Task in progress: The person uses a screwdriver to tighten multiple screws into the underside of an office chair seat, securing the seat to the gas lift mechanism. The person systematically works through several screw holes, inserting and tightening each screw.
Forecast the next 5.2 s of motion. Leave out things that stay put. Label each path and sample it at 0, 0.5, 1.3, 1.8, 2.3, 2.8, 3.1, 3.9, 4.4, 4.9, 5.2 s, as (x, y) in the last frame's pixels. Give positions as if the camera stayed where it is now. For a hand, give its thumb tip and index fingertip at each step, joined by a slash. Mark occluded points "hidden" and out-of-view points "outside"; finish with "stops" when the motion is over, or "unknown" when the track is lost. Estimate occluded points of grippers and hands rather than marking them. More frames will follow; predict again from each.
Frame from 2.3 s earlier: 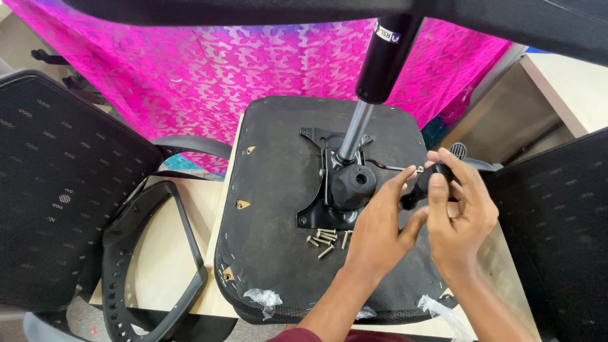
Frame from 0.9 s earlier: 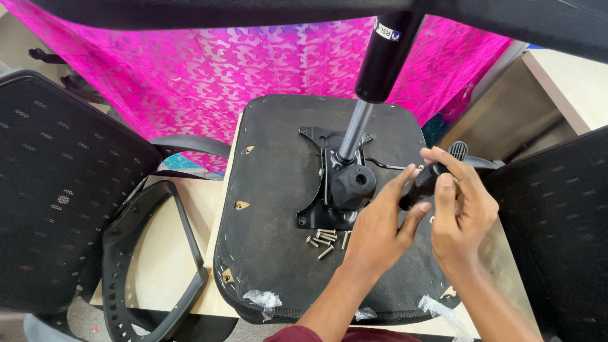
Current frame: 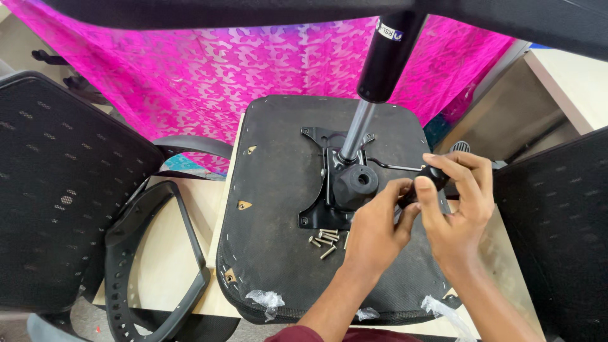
left hand: (420, 204)/(411, 182) (424, 206)/(408, 172) (427, 219)/(412, 181) (426, 221)/(415, 181) (426, 216)/(413, 182) (423, 208)/(418, 183) stops
right hand: (424, 173)/(428, 157) (433, 174)/(431, 155) (442, 185)/(441, 169) (442, 184)/(441, 168) (438, 178)/(442, 164) (444, 179)/(441, 167) (431, 179)/(437, 169) (438, 185)/(434, 165) (432, 174)/(438, 167) (424, 179)/(437, 167) (436, 182)/(441, 168)

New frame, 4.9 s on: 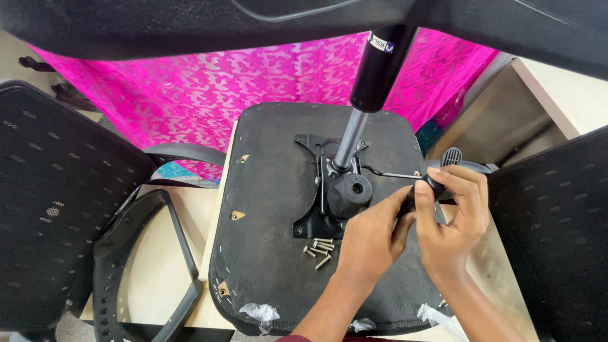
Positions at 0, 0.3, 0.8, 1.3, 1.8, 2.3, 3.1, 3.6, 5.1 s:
black-handled screwdriver: (420, 195) (422, 192) (425, 195) (424, 192) (399, 195) (393, 197) (387, 202) (350, 194) (329, 189)
silver screw: (309, 252) (309, 252) (309, 252) (309, 252) (308, 251) (307, 251) (302, 242) (289, 231) (301, 230)
left hand: (415, 215)/(411, 188) (417, 214)/(413, 186) (417, 217)/(409, 197) (394, 215)/(389, 203) (325, 248)/(310, 236) (323, 252)/(312, 242) (317, 246)/(305, 238) (289, 234)/(288, 228) (301, 232)/(296, 228)
right hand: (421, 184)/(433, 172) (433, 187)/(438, 173) (423, 183)/(440, 181) (425, 176)/(446, 157) (399, 186)/(424, 165) (391, 193)/(410, 168) (386, 196)/(403, 172) (350, 189)/(365, 161) (326, 184)/(334, 154)

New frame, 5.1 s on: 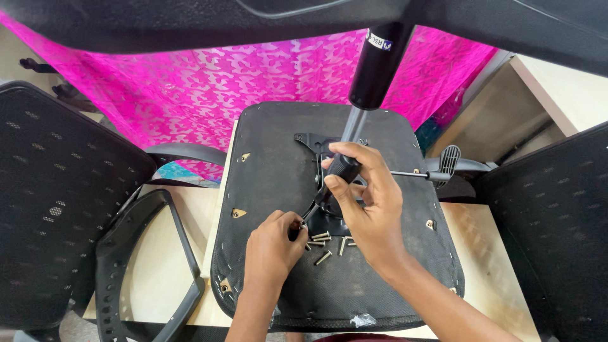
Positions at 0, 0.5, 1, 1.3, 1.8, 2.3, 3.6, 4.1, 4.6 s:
black-handled screwdriver: (332, 183) (317, 179) (315, 180) (313, 178) (315, 189) (316, 190) (311, 192) (309, 183) (310, 186)
left hand: (304, 229)/(298, 224) (304, 226)/(299, 223) (307, 226)/(299, 218) (307, 226)/(299, 222) (305, 225)/(300, 221) (307, 228)/(300, 221) (324, 228)/(295, 207) (313, 197)/(299, 186) (320, 197)/(294, 179)
right hand: (329, 178)/(336, 149) (318, 166)/(312, 140) (312, 173)/(308, 140) (316, 170)/(306, 137) (309, 180)/(304, 157) (303, 186)/(304, 158) (302, 188)/(299, 160) (314, 176)/(305, 149) (297, 182)/(297, 156)

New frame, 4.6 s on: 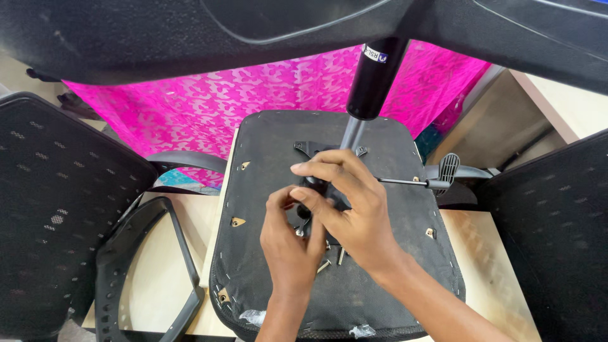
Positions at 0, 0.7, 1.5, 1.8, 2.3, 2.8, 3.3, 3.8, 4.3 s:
right hand: (297, 190)/(296, 164) (302, 189)/(303, 158) (305, 189)/(297, 157) (300, 194)/(294, 161) (293, 195)/(291, 165) (302, 189)/(292, 160) (294, 197)/(290, 170) (302, 190)/(294, 159) (290, 202)/(286, 168)

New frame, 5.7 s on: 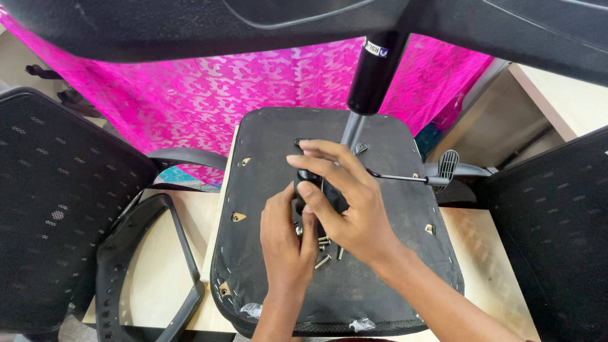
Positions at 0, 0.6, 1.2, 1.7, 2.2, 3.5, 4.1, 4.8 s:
right hand: (300, 189)/(294, 162) (299, 187)/(295, 163) (302, 192)/(300, 159) (312, 184)/(304, 150) (300, 189)/(300, 161) (301, 191)/(299, 163) (304, 188)/(300, 161) (305, 187)/(301, 160)

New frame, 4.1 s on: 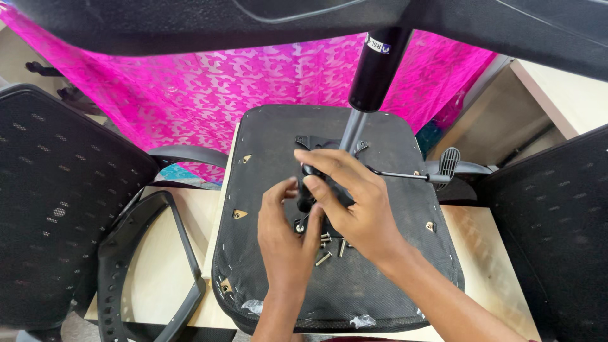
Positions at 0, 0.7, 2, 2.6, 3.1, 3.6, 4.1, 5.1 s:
left hand: (318, 206)/(291, 181) (317, 202)/(291, 179) (316, 204)/(292, 171) (317, 208)/(298, 185) (319, 205)/(296, 172) (322, 212)/(299, 182) stops
right hand: (304, 183)/(300, 156) (305, 183)/(301, 155) (310, 187)/(300, 161) (299, 195)/(295, 171) (314, 185)/(304, 159) (306, 192)/(301, 169) stops

